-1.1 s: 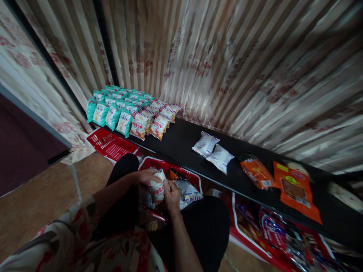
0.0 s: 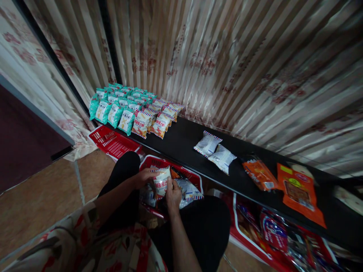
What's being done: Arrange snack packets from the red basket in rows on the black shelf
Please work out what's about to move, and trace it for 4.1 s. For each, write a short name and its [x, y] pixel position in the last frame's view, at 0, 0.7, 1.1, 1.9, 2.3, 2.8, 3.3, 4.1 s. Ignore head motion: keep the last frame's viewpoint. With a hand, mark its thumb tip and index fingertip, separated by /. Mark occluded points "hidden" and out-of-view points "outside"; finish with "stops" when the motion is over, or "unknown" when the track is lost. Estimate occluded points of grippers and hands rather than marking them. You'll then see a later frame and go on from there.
white snack packet with red lettering and striped edges: [162, 182] [164, 181] [164, 182] [162, 179] [161, 180] [161, 179] [160, 176] [161, 160]
left hand: [161, 174]/[164, 175] [165, 176]/[166, 176] [167, 183]/[167, 180] [162, 177]/[161, 177] [161, 177]/[161, 177] [158, 188]/[160, 182] [155, 184]/[157, 175] [155, 167]/[154, 161]
right hand: [170, 179]/[166, 182] [173, 179]/[168, 182] [174, 179]/[167, 182] [168, 179]/[163, 180] [165, 180]/[160, 179] [163, 180]/[161, 180] [160, 181]/[160, 178] [158, 167]/[160, 164]

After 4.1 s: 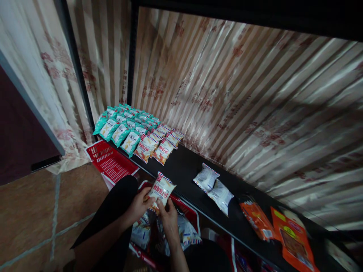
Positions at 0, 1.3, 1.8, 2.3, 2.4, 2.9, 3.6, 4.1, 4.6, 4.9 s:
white snack packet with red lettering and striped edges: [161, 191] [162, 163] [163, 158] [161, 154] stops
left hand: [154, 199]/[153, 190] [155, 170]/[154, 162] [155, 175]/[157, 163] [155, 173]/[156, 161] [155, 172]/[156, 161] [154, 171]/[156, 159] [155, 171]/[156, 159] [155, 170]/[155, 158] [155, 172]/[156, 160] [156, 174]/[157, 162]
right hand: [159, 200]/[159, 196] [160, 169]/[162, 168] [161, 166]/[163, 164] unknown

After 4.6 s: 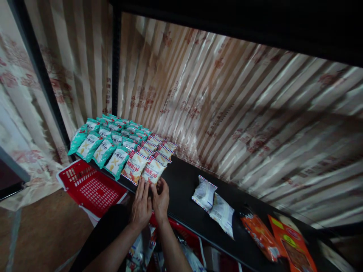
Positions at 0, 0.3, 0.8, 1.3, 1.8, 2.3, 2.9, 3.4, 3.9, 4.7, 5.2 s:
white snack packet with red lettering and striped edges: hidden hidden [195, 269] [195, 269] [185, 264] [177, 259] [167, 260] [164, 265] [164, 263] [160, 259] [163, 268]
left hand: [148, 197]/[148, 182] [149, 199]/[150, 185] [150, 212]/[155, 198] [159, 250]/[168, 235] outside/[174, 263] outside/[165, 267] [163, 248]/[160, 244] [160, 254]/[159, 250] [158, 248]/[158, 244] [151, 231]/[157, 234] [158, 235]/[159, 234]
right hand: [154, 185]/[160, 179] [155, 188]/[160, 182] [157, 201]/[159, 194] [170, 239]/[167, 230] [183, 255]/[185, 246] [180, 259]/[182, 246] [170, 262]/[171, 245] [165, 266]/[167, 245] [165, 268]/[168, 245] [172, 260]/[165, 251] [170, 265]/[162, 260]

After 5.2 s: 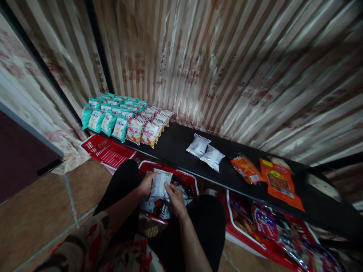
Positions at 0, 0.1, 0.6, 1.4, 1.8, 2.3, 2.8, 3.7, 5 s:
white snack packet with red lettering and striped edges: [161, 185] [161, 185] [163, 183] [160, 184] [160, 184] [163, 184] [168, 183] [168, 185] [174, 173]
left hand: [159, 173]/[160, 174] [159, 172]/[160, 174] [158, 179]/[158, 180] [155, 178]/[156, 180] [155, 177]/[156, 180] [156, 177]/[159, 174] [164, 188]/[167, 178] [170, 198]/[167, 180] [177, 166]/[175, 168]
right hand: [166, 184]/[162, 184] [165, 184]/[162, 183] [169, 182]/[165, 184] [165, 182]/[162, 184] [166, 182]/[162, 183] [167, 183]/[165, 184] [169, 181]/[170, 185] [173, 182]/[172, 185] [178, 170]/[178, 168]

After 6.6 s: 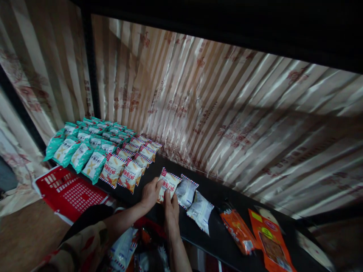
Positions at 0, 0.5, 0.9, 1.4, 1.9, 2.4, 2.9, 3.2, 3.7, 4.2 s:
white snack packet with red lettering and striped edges: [168, 185] [168, 175] [168, 166] [167, 161] [166, 158] [164, 157] [163, 156] [163, 157] stops
white snack packet with red lettering and striped edges: [186, 192] [186, 192] [186, 192] [186, 192] [186, 192] [186, 192] [186, 192] [186, 192] [186, 192] [175, 194]
left hand: [161, 181]/[161, 184] [161, 172]/[162, 173] [161, 172]/[161, 167] [159, 175]/[161, 166] [158, 173]/[162, 165] [158, 172]/[161, 165] [158, 172]/[161, 164] [158, 172]/[161, 164] [164, 186]/[168, 179] [155, 203]/[162, 192]
right hand: [168, 191]/[166, 188] [166, 180]/[168, 177] [167, 170]/[168, 171] [167, 165]/[167, 165] [167, 162]/[171, 161] [167, 162]/[169, 161] [163, 161]/[167, 161] [163, 163]/[166, 161] [175, 176]/[180, 170] [171, 190]/[175, 180]

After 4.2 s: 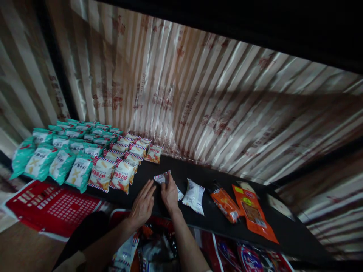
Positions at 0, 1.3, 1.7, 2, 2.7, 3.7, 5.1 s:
white snack packet with red lettering and striped edges: [169, 186] [163, 207] [163, 208] [164, 208] [162, 225] [163, 227] [159, 216]
left hand: [151, 198]/[157, 186] [146, 223]/[162, 212] [150, 220]/[165, 212] [153, 220]/[166, 212] [164, 237]/[171, 222] [165, 236]/[165, 222] [155, 216]/[155, 213]
right hand: [165, 183]/[168, 173] [179, 222]/[175, 212] [177, 226]/[173, 214] [176, 228]/[173, 212] [163, 231]/[168, 210] [161, 238]/[164, 226] [159, 223]/[157, 215]

